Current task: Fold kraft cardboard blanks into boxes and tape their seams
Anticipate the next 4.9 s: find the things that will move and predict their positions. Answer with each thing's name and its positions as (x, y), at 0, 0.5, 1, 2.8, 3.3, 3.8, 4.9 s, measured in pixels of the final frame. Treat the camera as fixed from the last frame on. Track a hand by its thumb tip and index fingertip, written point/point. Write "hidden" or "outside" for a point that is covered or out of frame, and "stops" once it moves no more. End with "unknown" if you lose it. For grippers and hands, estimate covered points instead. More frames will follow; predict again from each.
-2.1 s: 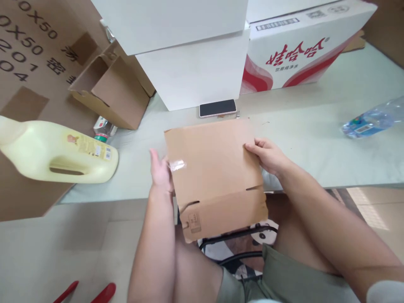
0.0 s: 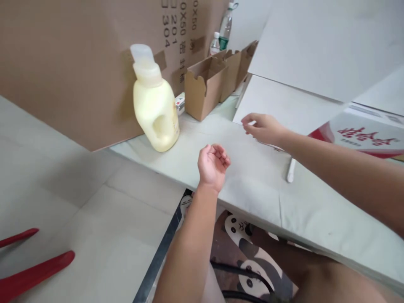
kraft cardboard box: (205, 87) (204, 96) (273, 178) (258, 172) (283, 162) (262, 176) (295, 192)
white utility knife: (291, 169) (291, 169) (291, 169) (291, 169) (291, 169) (291, 169) (341, 181)
left hand: (210, 142)/(220, 151) (196, 143)/(205, 149) (248, 145)/(236, 134) unknown
right hand: (245, 128)/(241, 125) (213, 103)/(209, 106) (330, 213)/(338, 227) (339, 205)/(310, 189) (347, 198)/(332, 182) (326, 202)/(312, 196) (346, 186)/(349, 187)

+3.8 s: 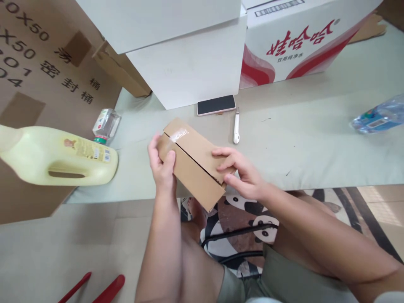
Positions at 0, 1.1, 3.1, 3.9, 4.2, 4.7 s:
kraft cardboard box: (194, 163) (159, 191) (204, 149) (190, 149) (188, 148) (184, 150)
white utility knife: (237, 127) (226, 148) (247, 125) stops
left hand: (170, 151)/(158, 136) (189, 156)/(187, 143) unknown
right hand: (227, 175)/(219, 171) (216, 159)/(218, 159) (243, 152)/(233, 147) (228, 159)/(234, 146) (227, 159)/(230, 147) (228, 157)/(230, 147)

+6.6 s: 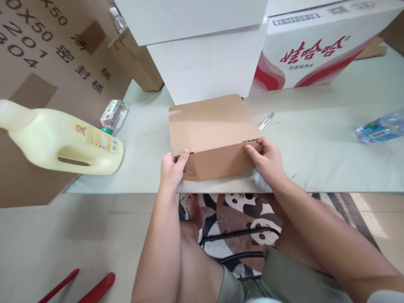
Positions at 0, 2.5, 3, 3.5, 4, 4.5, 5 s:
kraft cardboard box: (215, 137) (211, 163) (209, 163) (209, 149) (207, 139) (220, 167) (238, 179)
right hand: (244, 146)/(249, 148) (262, 143)/(263, 152) (253, 142)/(254, 147) (259, 135)/(260, 130) (257, 136)/(269, 128) (256, 137)/(254, 133) (260, 136)/(258, 140)

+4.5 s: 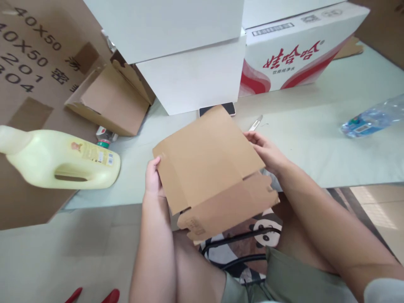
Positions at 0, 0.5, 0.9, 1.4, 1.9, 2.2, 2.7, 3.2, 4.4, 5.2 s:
kraft cardboard box: (213, 173) (231, 183) (223, 170) (217, 145) hidden hidden hidden hidden hidden hidden
kraft cardboard box: (109, 99) (109, 99) (109, 99) (109, 99) (109, 99) (109, 99) (109, 99) (104, 109) (201, 155) (200, 162)
left hand: (159, 156)/(168, 156) (175, 156)/(185, 157) (180, 157)/(178, 153) (158, 156)/(165, 153) (167, 151)/(173, 152) (166, 147)/(173, 151) (128, 168)/(134, 169) (120, 174)/(124, 175) (141, 149)/(151, 147) (166, 148)/(160, 139)
right hand: (245, 142)/(243, 137) (249, 140)/(249, 143) (262, 123)/(250, 136) (274, 152)/(272, 151) unknown

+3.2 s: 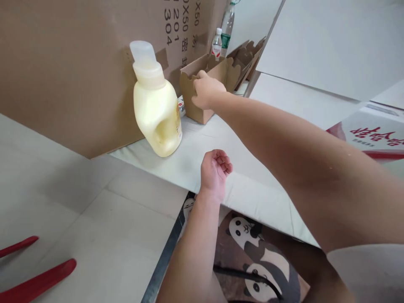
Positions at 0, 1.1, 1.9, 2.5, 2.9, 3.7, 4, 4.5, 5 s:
kraft cardboard box: (203, 87) (309, 177) (295, 182) (276, 165) (294, 145) (307, 170) (303, 170) (299, 170) (299, 170)
white utility knife: (319, 174) (319, 174) (319, 174) (319, 174) (319, 174) (319, 174) (320, 173) (305, 175) (383, 209)
left hand: (216, 151)/(222, 155) (276, 144)/(272, 146) (281, 154)/(269, 142) (248, 145)/(246, 138) (254, 147)/(258, 166) (295, 174)/(292, 157) (296, 175)/(299, 161) (292, 175)/(293, 161) (297, 175)/(293, 160)
right hand: (195, 101)/(194, 97) (332, 196)/(378, 186) (343, 207)/(334, 197) (333, 188)/(307, 179) (327, 199)/(325, 174) (341, 204)/(335, 191) (316, 182)/(307, 173) (314, 185)/(313, 179) outside

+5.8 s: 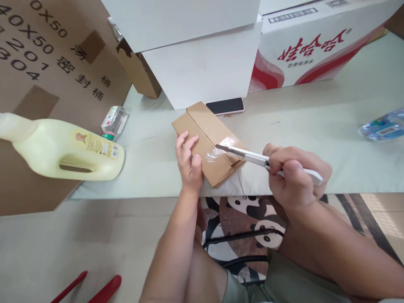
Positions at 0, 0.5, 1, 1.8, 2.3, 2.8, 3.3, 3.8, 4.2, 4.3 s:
kraft cardboard box: (209, 144) (210, 142) (208, 141) (205, 142) (205, 142) (206, 145) (203, 143) (206, 132) (208, 133) (210, 132)
white utility knife: (268, 162) (262, 168) (259, 167) (255, 173) (266, 175) (280, 183) (279, 140) (271, 145) stops
left hand: (196, 155)/(197, 139) (194, 155)/(197, 139) (194, 155)/(197, 138) (196, 156)/(199, 140) (195, 157)/(199, 140) (195, 158)/(199, 140) (182, 153)/(184, 139) (170, 146)/(174, 145) (174, 150)/(170, 141) (179, 153)/(170, 138)
right hand: (283, 161)/(268, 178) (270, 171)/(266, 189) (238, 164)/(242, 166) (230, 157)/(224, 165) (235, 159)/(229, 168) (245, 169)/(238, 177) (259, 141)/(262, 138) (241, 152)/(240, 145) stops

